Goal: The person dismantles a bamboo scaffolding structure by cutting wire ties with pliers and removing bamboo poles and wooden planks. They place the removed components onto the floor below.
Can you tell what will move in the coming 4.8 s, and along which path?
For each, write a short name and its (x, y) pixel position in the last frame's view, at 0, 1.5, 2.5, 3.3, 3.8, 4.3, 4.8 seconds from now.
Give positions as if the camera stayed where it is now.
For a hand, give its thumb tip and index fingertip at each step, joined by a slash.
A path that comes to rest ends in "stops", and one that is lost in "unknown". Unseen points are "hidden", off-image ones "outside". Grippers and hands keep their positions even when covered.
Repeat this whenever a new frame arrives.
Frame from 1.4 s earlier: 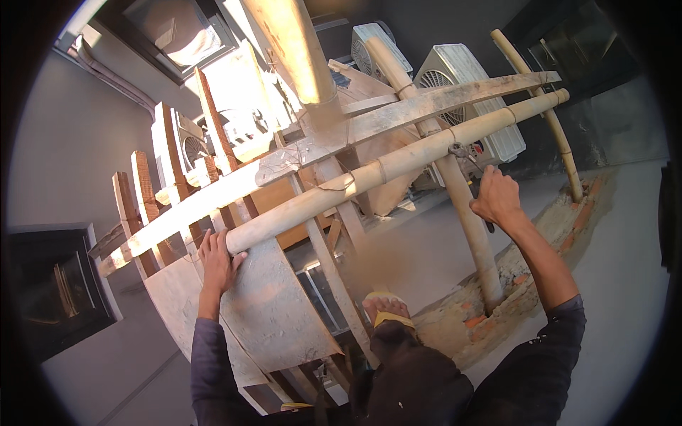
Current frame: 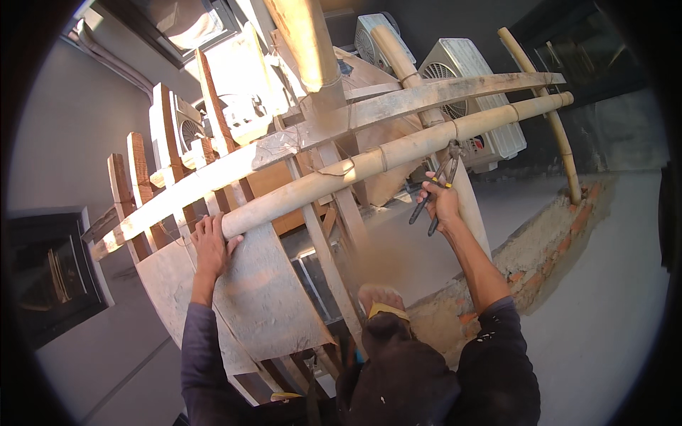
black pliers with yellow-banded handles: (440, 186) (436, 243) (276, 299) (286, 320) stops
pale bamboo pole: (400, 152) (402, 156) (334, 188) (365, 166) (372, 187) (402, 241) (439, 229)
looped piece of tie wire: (454, 141) (421, 203) (229, 292) (205, 296) (193, 307) stops
left hand: (241, 238)/(220, 214) (245, 237)/(223, 210) (213, 302)/(209, 290) (201, 323)/(195, 295) (228, 302)/(205, 277) (249, 317)/(236, 288) (251, 369)/(247, 332)
right hand: (426, 184)/(428, 174) (434, 251)/(436, 244) (296, 303)/(274, 291) (325, 189)/(304, 158) (335, 205)/(312, 184) (336, 253)/(319, 223) (508, 159)/(492, 157)

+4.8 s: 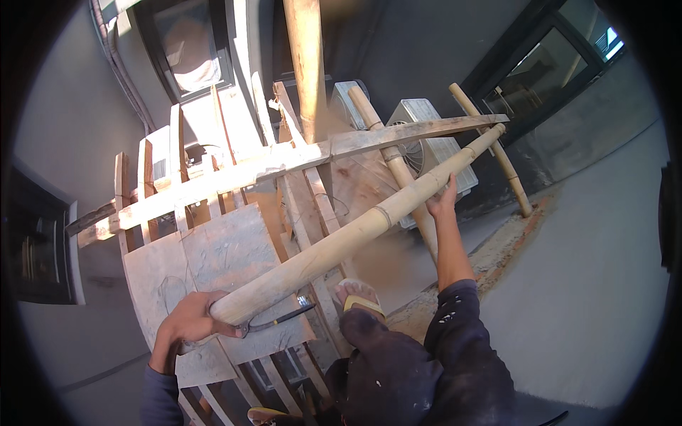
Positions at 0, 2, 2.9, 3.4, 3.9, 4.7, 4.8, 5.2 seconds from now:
pale bamboo pole: (396, 208) (214, 344) (75, 376) (166, 386) (199, 395) (196, 401) stops
left hand: (237, 339)/(235, 305) (234, 408)/(214, 397) (112, 409)/(83, 384) (175, 386)/(147, 388) (228, 380)/(197, 382) (232, 407)/(211, 409) (230, 406)/(208, 412) (225, 412)/(201, 420)

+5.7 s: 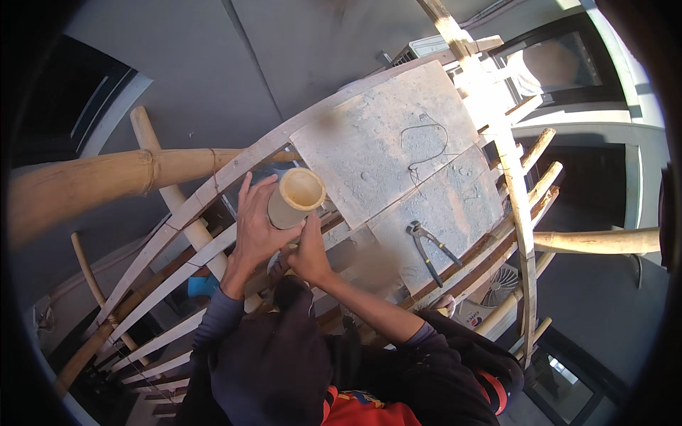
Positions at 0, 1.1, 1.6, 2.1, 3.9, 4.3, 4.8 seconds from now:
black pliers with yellow-banded handles: (430, 249) (430, 249) (430, 249) (430, 249) (473, 213) (457, 124) (438, 110)
pale bamboo pole: (292, 201) (285, 236) hidden hidden hidden hidden hidden
left hand: (297, 224)/(282, 186) (244, 254)/(219, 227) (315, 185)/(313, 185) (320, 183)/(323, 185) (337, 222)/(336, 220) (325, 249)/(322, 245) (323, 246)/(322, 244)
right hand: (285, 238)/(299, 202) (339, 205)/(345, 177) (337, 204)/(338, 178) (329, 196)/(335, 168) (471, 231)/(464, 217) (478, 131)/(465, 128) (464, 117)/(462, 122)

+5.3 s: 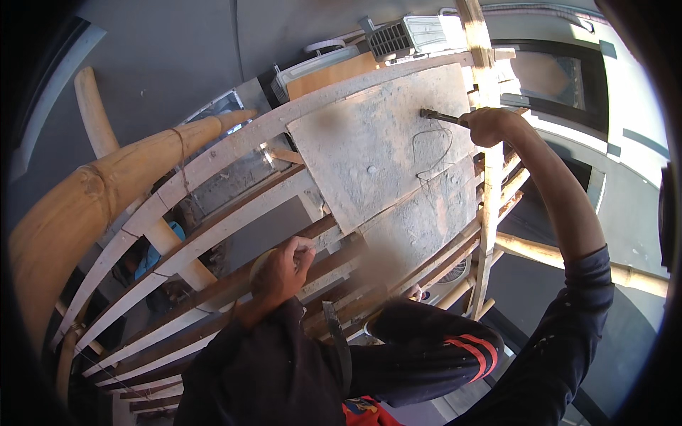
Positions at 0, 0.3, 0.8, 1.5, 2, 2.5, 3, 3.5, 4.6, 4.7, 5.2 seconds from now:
black pliers with yellow-banded handles: (452, 119) (449, 120) (455, 125) (454, 124) (469, 110) (459, 126) (460, 122) (455, 126) (456, 121) (455, 119) (452, 116)
left hand: (311, 252)/(308, 247) (311, 251)/(309, 246) (316, 232)/(310, 221) (313, 176)/(284, 170) (312, 174)/(285, 169) (322, 174)/(289, 172) stops
right hand: (486, 135)/(463, 126) (485, 133)/(466, 129) (475, 138)/(480, 137) (482, 141)/(485, 137) (485, 137)/(484, 132) (486, 157)/(480, 124) (484, 153)/(473, 116) (479, 138)/(475, 131) (486, 129)/(473, 116) (486, 126)/(473, 113) (483, 126)/(465, 107)

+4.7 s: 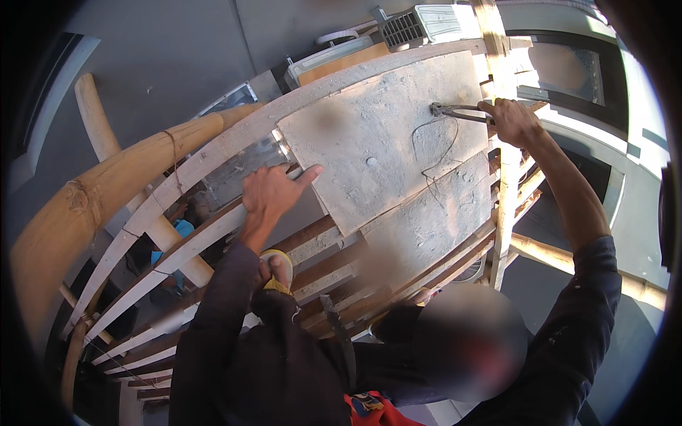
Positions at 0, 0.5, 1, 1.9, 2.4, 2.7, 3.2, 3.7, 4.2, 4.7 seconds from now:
black pliers with yellow-banded handles: (465, 112) (465, 109) (475, 137) (471, 136) (442, 174) (391, 193) (412, 160) (466, 231) (522, 251) (457, 209)
looped piece of tie wire: (435, 147) (435, 147) (435, 147) (435, 147) (429, 132) (426, 125) (422, 114) (468, 195) (476, 219) (476, 219)
left hand: (319, 173)/(283, 175) (318, 173)/(286, 172) (319, 165)/(284, 172) (324, 167)/(292, 165) (325, 169)/(293, 177) (311, 173)/(287, 163) (256, 225)/(248, 210) (276, 200)/(270, 181) (301, 224)/(300, 207) (305, 227)/(303, 211)
right hand: (499, 121)/(484, 106) (495, 120)/(476, 99) (488, 143)/(479, 139) (487, 149)/(473, 137) (463, 171)/(448, 126) (405, 197)/(408, 166) (396, 156)/(398, 135) (445, 208)/(449, 198) (482, 230)/(492, 221) (423, 196)/(439, 187)

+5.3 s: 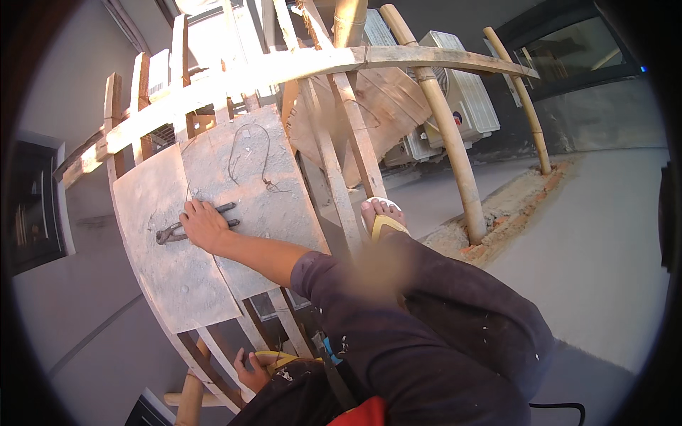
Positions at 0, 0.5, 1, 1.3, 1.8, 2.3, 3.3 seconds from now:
black pliers with yellow-banded handles: (190, 226) (181, 212) (175, 228) (162, 231) (144, 236) (149, 240) (149, 240)
left hand: (250, 354)/(241, 350) (256, 376)/(250, 373) outside outside outside outside outside
right hand: (189, 226)/(190, 219) (198, 221)/(188, 204) (192, 198)/(180, 195) (181, 199)/(167, 195) (183, 212)/(166, 202) (329, 293)/(318, 275) unknown

